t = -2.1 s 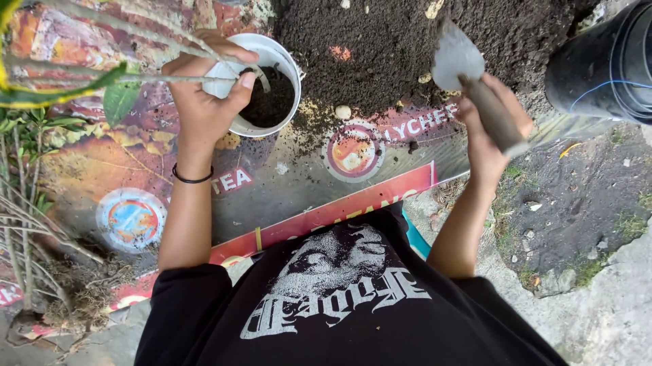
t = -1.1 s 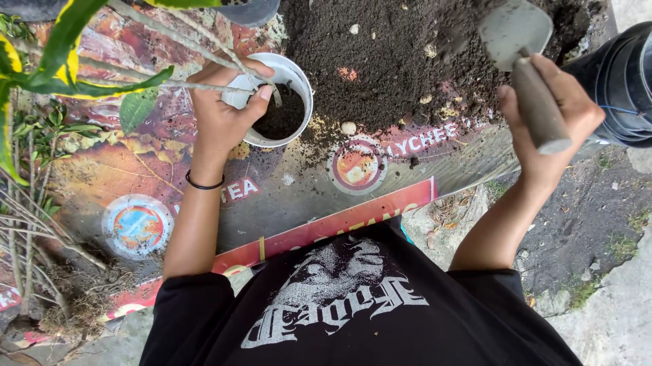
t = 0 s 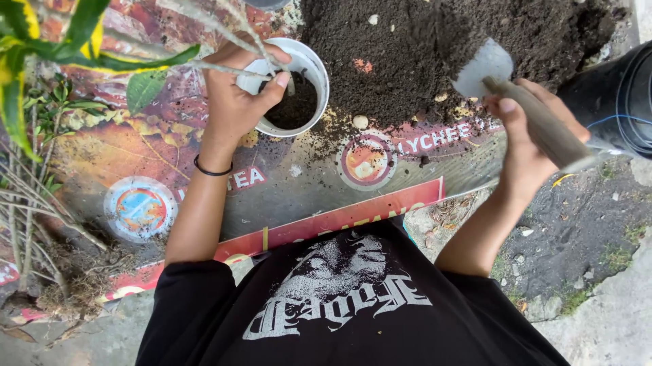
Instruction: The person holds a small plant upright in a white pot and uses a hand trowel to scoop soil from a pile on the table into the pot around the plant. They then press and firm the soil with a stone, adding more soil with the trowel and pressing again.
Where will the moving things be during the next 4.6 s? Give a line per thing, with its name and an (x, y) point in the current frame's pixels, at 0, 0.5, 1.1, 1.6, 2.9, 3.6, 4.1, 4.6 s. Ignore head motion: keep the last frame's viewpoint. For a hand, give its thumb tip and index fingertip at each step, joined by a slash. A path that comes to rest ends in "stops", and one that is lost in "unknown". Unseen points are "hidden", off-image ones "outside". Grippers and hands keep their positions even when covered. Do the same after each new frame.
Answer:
hand trowel with wooden handle: (507, 97) (443, 66) (352, 75) (493, 58) (475, 99) (478, 79) (516, 89) (443, 46)
small plant with green and yellow leaves: (127, 36) (171, 66) (198, 58) (249, 61) (137, 51) (135, 51) (145, 55) (157, 76)
right hand: (511, 96)/(522, 81) (461, 84)/(466, 47) (344, 108)/(349, 83) (498, 135)/(513, 81) (495, 104)/(499, 91) (494, 86)/(500, 77) (540, 95)/(545, 77) (470, 64)/(470, 21)

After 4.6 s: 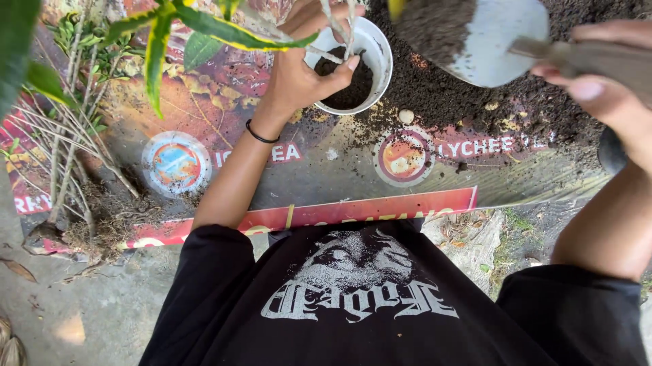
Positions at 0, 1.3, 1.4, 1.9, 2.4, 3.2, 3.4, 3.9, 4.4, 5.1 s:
hand trowel with wooden handle: (535, 49) (576, 57) (570, 85) (432, 132) (363, 94) (391, 50) (399, 47) (396, 20) (380, 39) (375, 106)
small plant with green and yellow leaves: (224, 22) (317, 26) (318, 29) (305, 29) (303, 22) (317, 28) (316, 23) (310, 21) (279, 28) (286, 27)
left hand: (354, 57)/(355, 20) (341, 47)/(337, 23) (315, 45)/(331, 17) (251, 36)/(315, 8) (263, 43)/(319, 16) (276, 38)/(322, 20) (289, 26)/(312, 11) (306, 65)/(291, 5) (327, 71)/(306, 11) (298, 52)/(326, 38)
right hand: (564, 73)/(572, 27) (583, 129)/(602, 84) (589, 143)/(588, 122) (454, 133)/(458, 108) (338, 86)/(350, 88) (370, 65)/(379, 59) (392, 62)/(390, 40) outside (336, 41)/(362, 55) (327, 114)/(358, 109)

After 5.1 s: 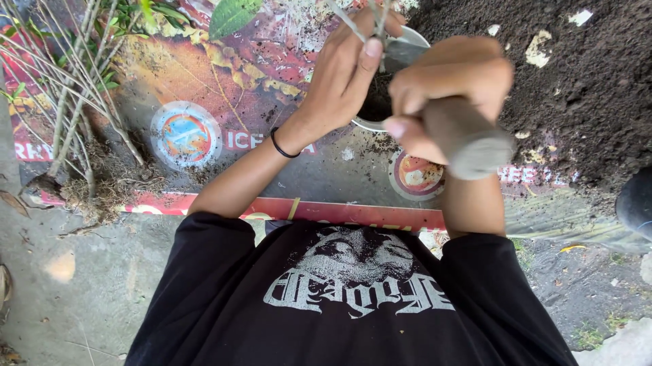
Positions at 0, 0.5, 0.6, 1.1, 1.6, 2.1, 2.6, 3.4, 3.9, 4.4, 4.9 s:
hand trowel with wooden handle: (448, 120) (458, 124) (439, 116) (449, 148) (466, 145) (488, 97) (436, 82) (417, 117) (403, 121) (456, 144) (410, 122)
small plant with green and yellow leaves: (362, 15) (368, 15) (365, 12) outside outside outside outside outside outside outside outside
left hand: (373, 46)/(395, 34) (379, 37)/(397, 27) (378, 38)/(396, 26) (376, 36)/(396, 28) (375, 40)/(397, 31) (370, 45)/(392, 36) (371, 44)/(390, 40) (372, 41)/(395, 38) (368, 43)/(393, 37) (371, 42)/(396, 36) (374, 54)/(383, 27)
right hand: (394, 118)/(426, 119) (422, 164)/(440, 143) (412, 164)/(429, 138) (426, 204)/(435, 165) (435, 200)/(446, 160) (473, 144)/(464, 124) (391, 111)/(429, 109) (365, 155)/(398, 133) (357, 160)/(383, 138) (399, 185)/(430, 149) (360, 155)/(400, 125)

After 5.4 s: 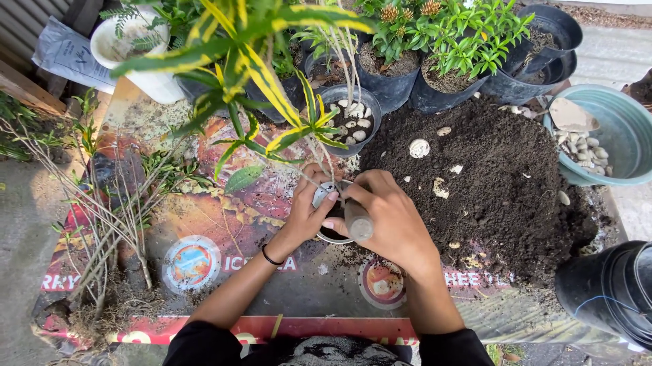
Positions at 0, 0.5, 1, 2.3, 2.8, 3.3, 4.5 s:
hand trowel with wooden handle: (354, 216) (347, 215) (352, 219) (346, 229) (352, 254) (354, 258) (349, 249)
small plant with green and yellow leaves: (263, 86) (256, 78) (259, 85) (260, 79) (258, 81) (272, 79) (280, 74)
left hand: (334, 194)/(336, 181) (334, 191)/(334, 183) (335, 191)/(336, 183) (334, 190)/(337, 181) (333, 192)/(334, 183) (308, 202)/(334, 182) (310, 204)/(338, 180)
right hand: (328, 228)/(344, 198) (329, 221)/(338, 200) (326, 224)/(342, 201) (319, 252)/(344, 230) (324, 275)/(332, 236) (330, 281)/(324, 238) (348, 259)/(321, 234)

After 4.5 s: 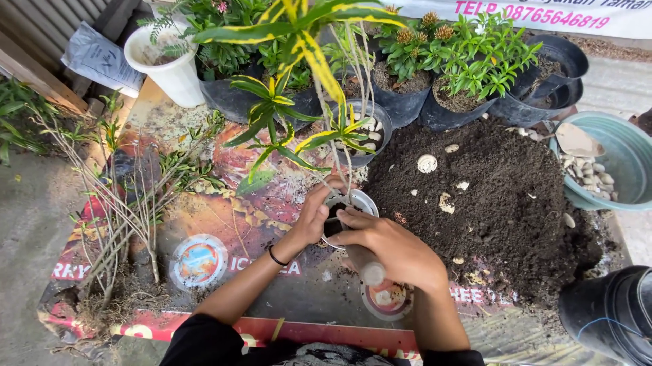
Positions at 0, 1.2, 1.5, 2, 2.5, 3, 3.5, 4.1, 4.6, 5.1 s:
hand trowel with wooden handle: (359, 254) (542, 262) (566, 355) (477, 258) (493, 237) (530, 234) (520, 231) (539, 250) (490, 221) (441, 200)
small plant with green and yellow leaves: (304, 86) (317, 124) (313, 140) (311, 143) (310, 146) (314, 148) (313, 145) (315, 150) (313, 168) (311, 177)
left hand: (324, 208)/(349, 189) (349, 207)/(360, 192) (351, 205)/(363, 190) (358, 210)/(367, 194) (358, 211)/(365, 194) (363, 210)/(367, 194) (362, 211)/(365, 194) (362, 211)/(365, 195) (350, 208)/(367, 197) (344, 206)/(365, 198)
right hand: (357, 264)/(332, 237) (559, 344)/(551, 297) outside/(609, 364) (479, 256)/(486, 250) (490, 234)/(497, 228) (534, 232)/(542, 229) (527, 229)/(524, 227) (573, 263)/(557, 259) (550, 241)/(528, 236) (463, 197)/(457, 200)

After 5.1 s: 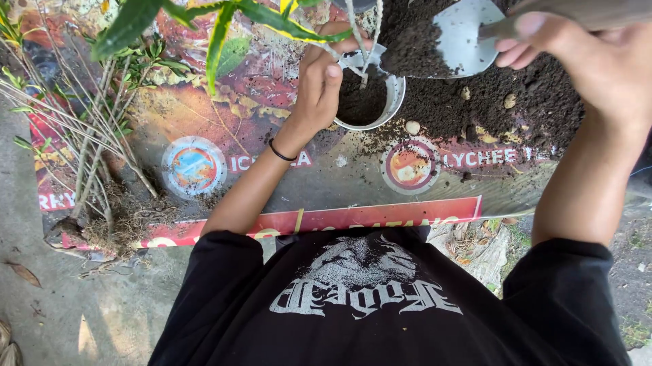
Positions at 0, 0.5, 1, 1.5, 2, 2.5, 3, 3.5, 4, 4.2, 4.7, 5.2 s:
hand trowel with wooden handle: (494, 33) (471, 56) (399, 114) (437, 59) (414, 68) (392, 95) (409, 107) (405, 75) (397, 100) (371, 80) (368, 68) (376, 97)
small plant with green and yellow leaves: (275, 20) (282, 19) (277, 17) outside outside outside outside outside outside outside outside outside
left hand: (333, 66)/(367, 45) (331, 69)/(369, 43) (327, 70)/(368, 42) (344, 71)/(363, 38) (329, 63)/outside (317, 19)/(334, 50) (314, 23)/(327, 52) (314, 39)/(330, 61) (311, 39)/(330, 37) (315, 38)/(328, 52) (314, 35)/(327, 57) (312, 33)/(325, 63)
right hand: (537, 22)/(522, 29) (434, 90)/(445, 53) (384, 131)/(397, 96) (423, 77)/(446, 42) (413, 52)/(417, 50) (369, 97)/(391, 105) (368, 98)/(392, 106) (415, 84)/(390, 65) (406, 133)/(377, 99) (378, 95)/(353, 83) (366, 80)/(353, 84) (378, 101)/(359, 85)

